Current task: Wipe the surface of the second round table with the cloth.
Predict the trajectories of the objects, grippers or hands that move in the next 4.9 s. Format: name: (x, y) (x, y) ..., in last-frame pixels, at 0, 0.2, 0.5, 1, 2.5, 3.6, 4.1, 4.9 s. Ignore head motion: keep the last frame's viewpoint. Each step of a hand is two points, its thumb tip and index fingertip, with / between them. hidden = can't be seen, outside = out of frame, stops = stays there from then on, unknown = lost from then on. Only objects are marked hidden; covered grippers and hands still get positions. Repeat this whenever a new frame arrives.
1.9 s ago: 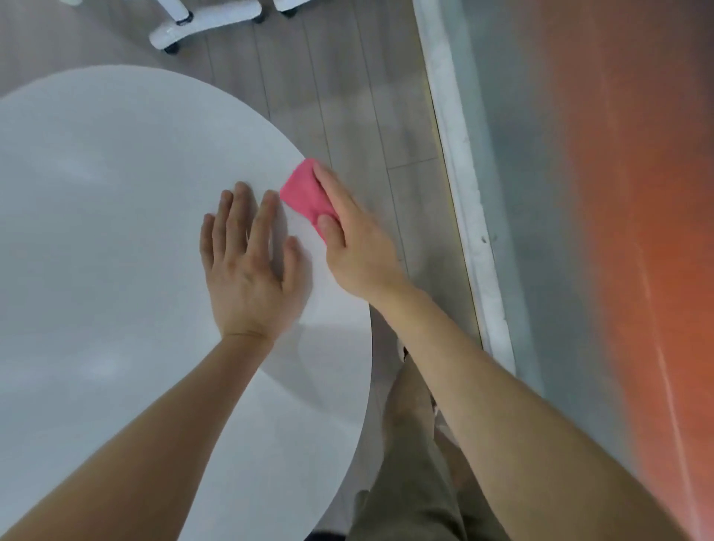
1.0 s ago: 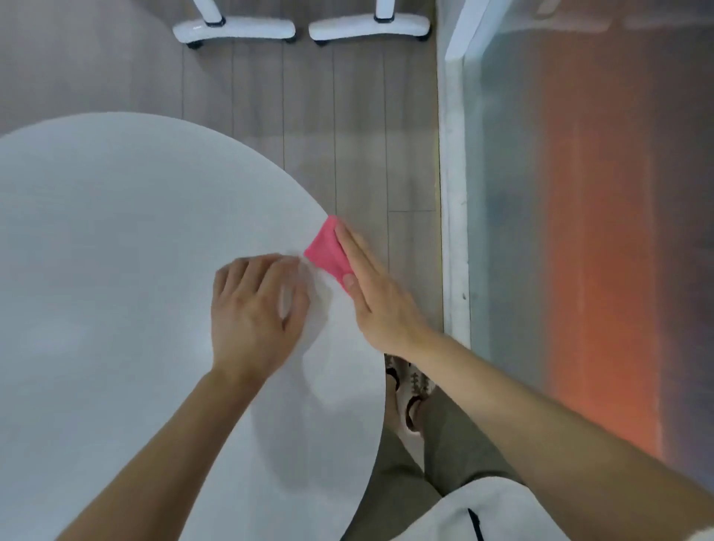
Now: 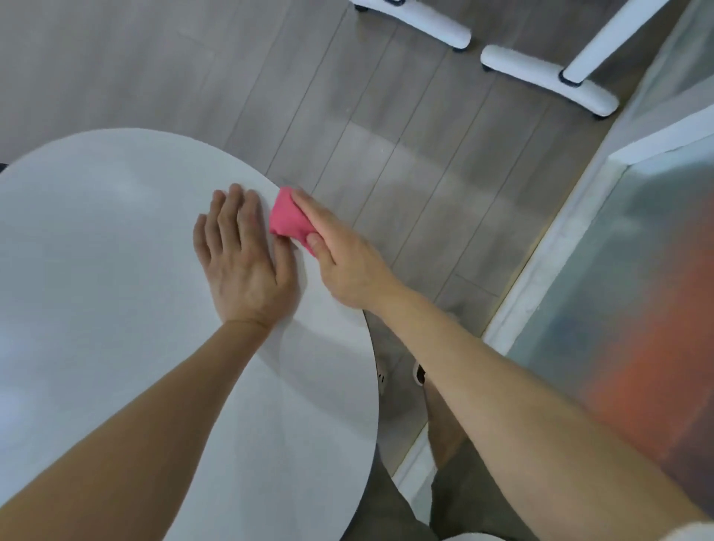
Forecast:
pink cloth with black trim: (293, 219) (319, 255) (288, 217) (271, 198) (90, 151) (1, 209) outside outside
left hand: (274, 233)/(244, 194) (275, 236)/(243, 196) (270, 232)/(242, 194) (266, 236)/(223, 207) (83, 192)/(56, 196) (89, 195)/(60, 197) (19, 239)/(25, 245) outside
right hand: (314, 237)/(303, 193) (337, 276)/(327, 225) (304, 232)/(290, 185) (274, 212)/(258, 168) (98, 150)/(77, 138) (9, 202)/outside outside outside

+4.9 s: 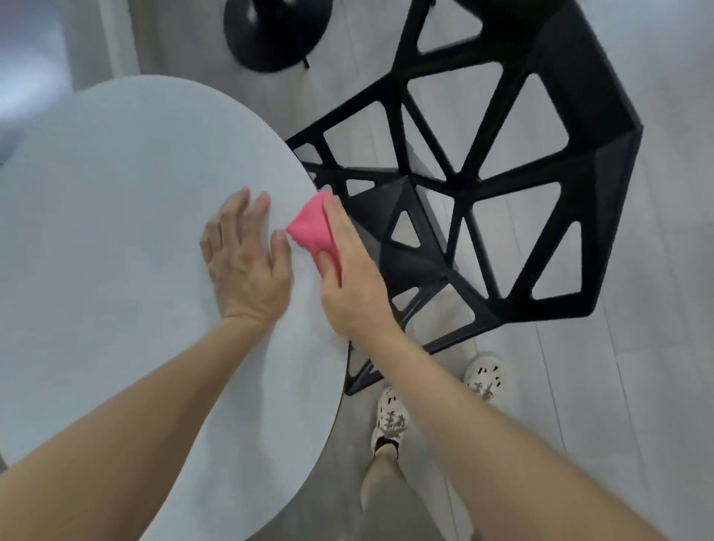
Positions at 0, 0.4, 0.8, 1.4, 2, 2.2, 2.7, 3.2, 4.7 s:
pink cloth with black trim: (317, 231) (265, 145) (312, 216) (269, 164) (285, 247) (271, 338) (177, 493) (29, 426) (240, 395)
left hand: (275, 231)/(259, 198) (275, 228)/(259, 198) (278, 232)/(261, 201) (273, 232)/(251, 207) (273, 433)/(253, 418) (266, 489)/(242, 479) outside (75, 502)/(48, 493) (150, 417)/(147, 395)
right hand: (320, 255)/(329, 199) (277, 160)/(265, 107) (314, 237)/(306, 169) (277, 199)/(254, 155) (291, 291)/(251, 265) (286, 384)/(237, 374) outside (27, 461)/(6, 454) (222, 420)/(198, 380)

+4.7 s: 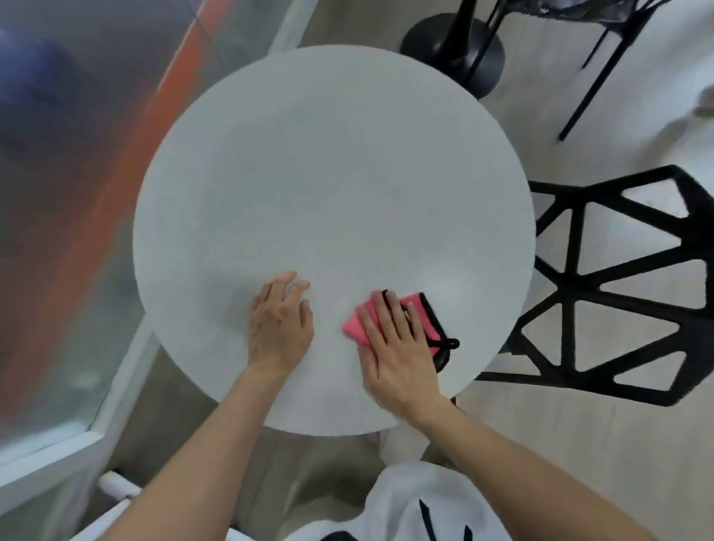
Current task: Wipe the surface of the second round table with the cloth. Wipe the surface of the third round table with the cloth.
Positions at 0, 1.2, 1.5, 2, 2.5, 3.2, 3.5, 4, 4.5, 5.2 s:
pink cloth with black trim: (397, 330) (430, 303) (600, 294) outside outside outside outside outside outside outside
left hand: (299, 305)/(301, 287) (435, 300)/(423, 293) (615, 296)/(626, 292) outside outside outside outside outside outside outside
right hand: (367, 340)/(368, 302) (630, 341)/(620, 341) outside outside outside outside outside outside outside outside

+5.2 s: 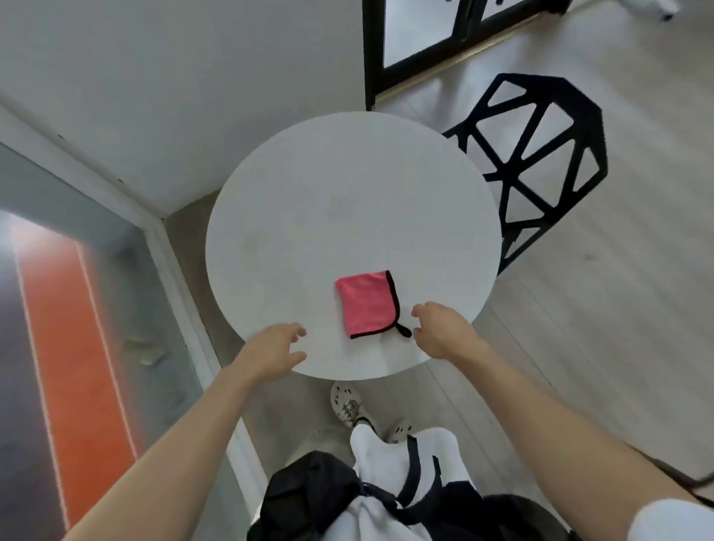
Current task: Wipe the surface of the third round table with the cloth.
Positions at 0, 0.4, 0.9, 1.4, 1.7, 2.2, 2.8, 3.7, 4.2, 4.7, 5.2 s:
pink cloth with black trim: (368, 303) (367, 302) (363, 300) (322, 298) (312, 304) (320, 309) (323, 282) (291, 214) (321, 181) (382, 259) (393, 244)
left hand: (306, 354)/(306, 332) (290, 338)/(300, 312) (250, 290)/(302, 248) (249, 292)/(304, 252) (249, 293)/(305, 251) (253, 298)/(304, 249) (260, 293)/(298, 249) (264, 204)/(303, 152) (262, 204)/(305, 153) (263, 204)/(304, 152) (270, 206)/(304, 152)
right hand: (421, 327)/(421, 319) (384, 333)/(378, 323) (347, 294)/(367, 276) (300, 282)/(333, 269) (286, 299)/(316, 275) (294, 294)/(326, 276) (295, 272)/(326, 251) (278, 202)/(302, 187) (307, 161)/(334, 154) (385, 239)/(413, 254) (386, 230)/(413, 227)

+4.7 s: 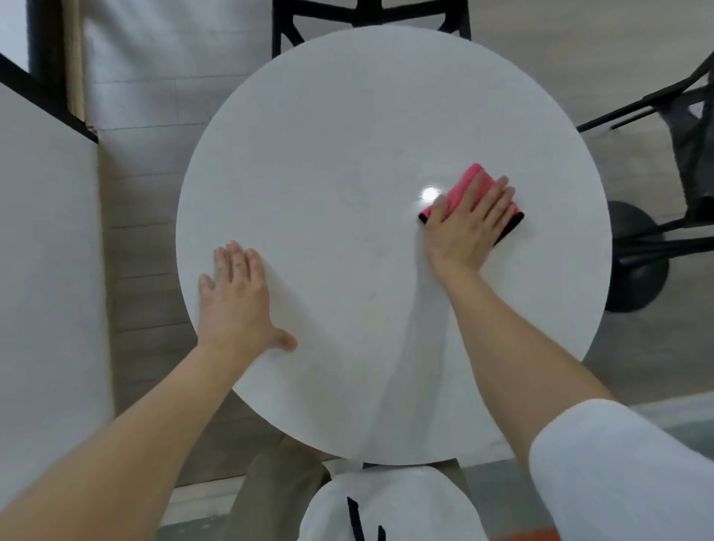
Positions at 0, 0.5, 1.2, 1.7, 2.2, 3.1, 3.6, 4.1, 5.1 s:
pink cloth with black trim: (472, 214) (456, 191) (380, 161) (315, 132) (473, 124) (401, 96) (498, 88) (381, 61) (559, 155)
left hand: (304, 345)/(242, 245) (317, 334)/(243, 245) (346, 265)/(264, 175) (343, 259)/(266, 163) (344, 259)/(266, 164) (360, 244)/(299, 155) (393, 209)/(371, 116) (396, 208)/(372, 113) (400, 211)/(376, 115)
right hand: (445, 196)/(482, 174) (432, 189)/(446, 153) (354, 168)/(344, 125) (282, 134)/(284, 86) (445, 121)/(466, 80) (374, 94)/(392, 53) (476, 84)/(492, 43) (355, 57)/(353, 18) (532, 145)/(560, 106)

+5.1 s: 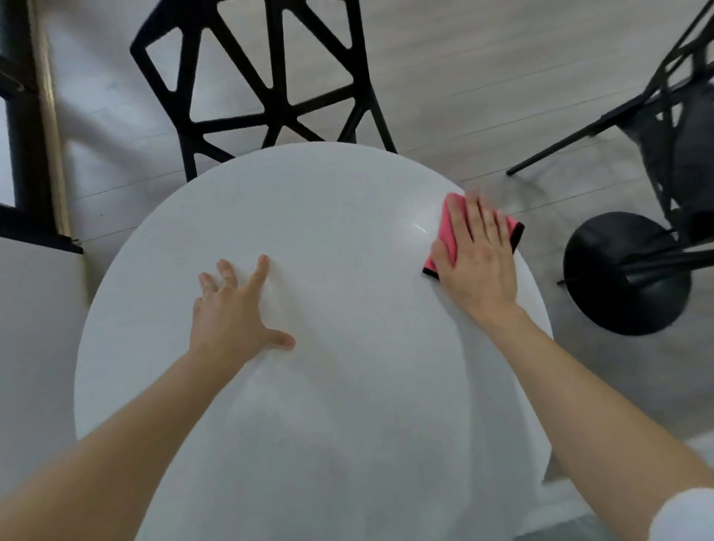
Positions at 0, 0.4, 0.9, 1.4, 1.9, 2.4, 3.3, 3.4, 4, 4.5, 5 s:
pink cloth with black trim: (473, 243) (322, 231) (505, 323) (421, 209) (504, 395) (498, 281) (512, 344) (508, 403) (475, 386) (393, 519) (413, 502)
left hand: (305, 340)/(262, 245) (294, 341)/(256, 278) (379, 393)/(356, 277) (379, 390)/(360, 271) (379, 395)/(364, 272) (378, 396)/(366, 274) (374, 402)/(367, 281) (377, 405)/(366, 281) (372, 396)/(365, 278) (346, 411)/(341, 332) (307, 397)/(303, 350)
right hand: (442, 237)/(462, 193) (291, 229)/(301, 185) (473, 315)/(488, 270) (391, 213)/(392, 170) (464, 388)/(489, 340) (468, 276)/(490, 235) (484, 330)/(522, 296) (478, 378)/(523, 352) (454, 360)/(506, 347) (406, 501)/(426, 469) (417, 540)/(419, 539)

